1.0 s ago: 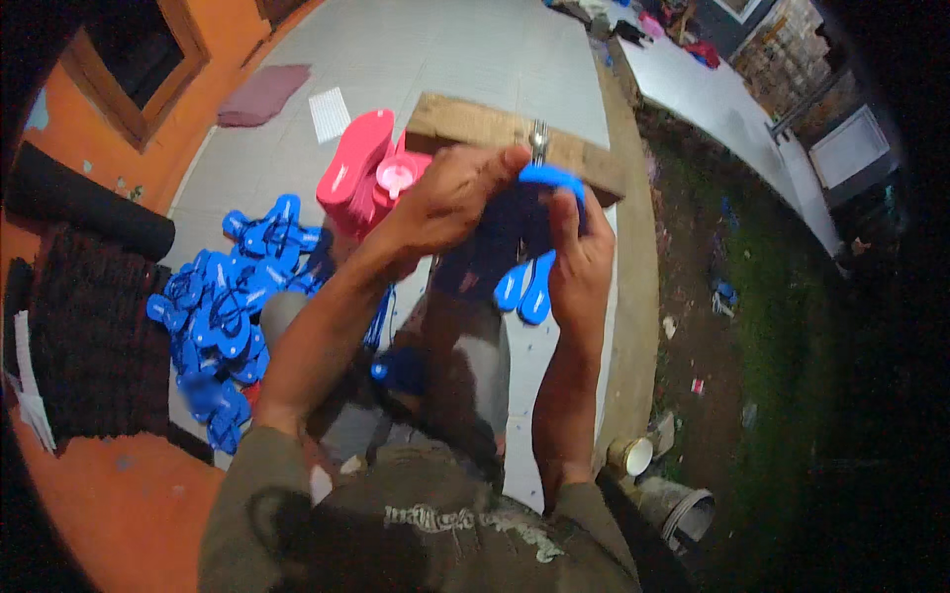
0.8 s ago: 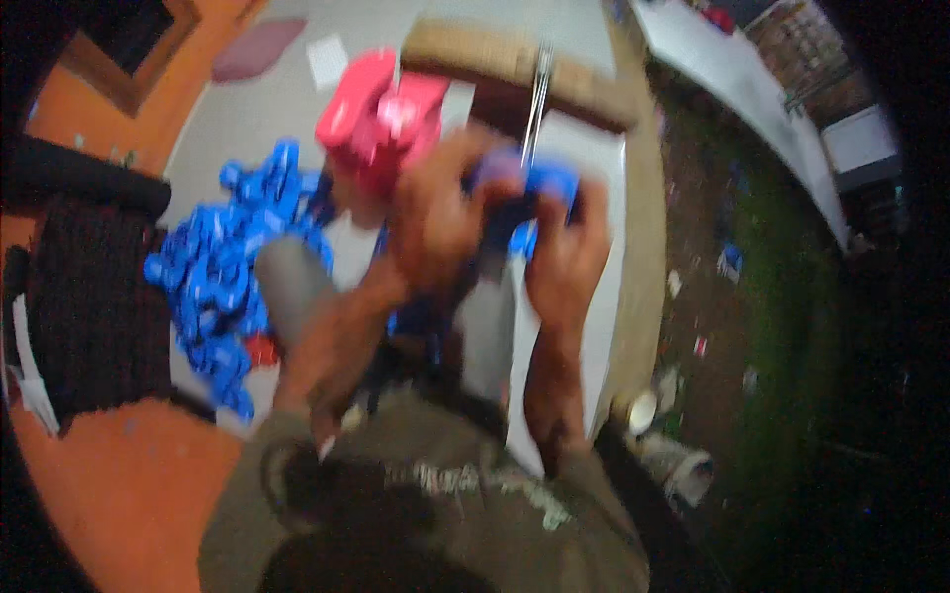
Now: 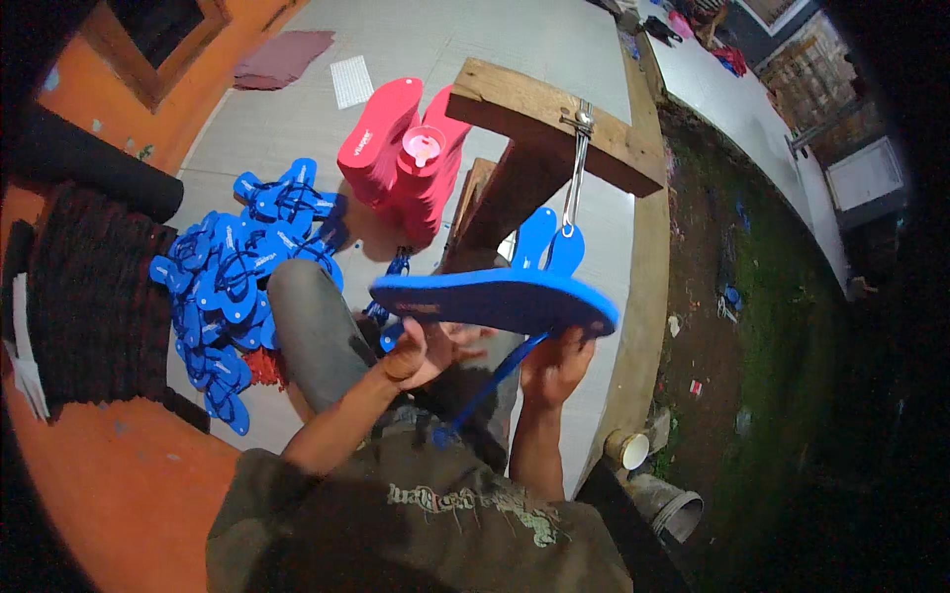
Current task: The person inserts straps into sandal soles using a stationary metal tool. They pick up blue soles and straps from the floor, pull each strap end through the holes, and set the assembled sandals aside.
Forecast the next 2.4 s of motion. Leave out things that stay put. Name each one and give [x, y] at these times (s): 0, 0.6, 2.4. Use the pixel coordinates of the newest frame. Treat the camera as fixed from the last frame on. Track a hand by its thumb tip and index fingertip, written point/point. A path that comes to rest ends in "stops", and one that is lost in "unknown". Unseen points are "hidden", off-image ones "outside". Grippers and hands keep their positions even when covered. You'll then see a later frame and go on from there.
blue sandal sole: [497, 301] [528, 290] [545, 140]
dark blue sandal strap: [490, 382] [539, 228] [487, 204]
left hand: [430, 308]/[468, 302] [520, 290]/[535, 269] [459, 132]/[448, 127]
right hand: [555, 319]/[564, 298] [569, 306]/[562, 271] [622, 246]/[605, 232]

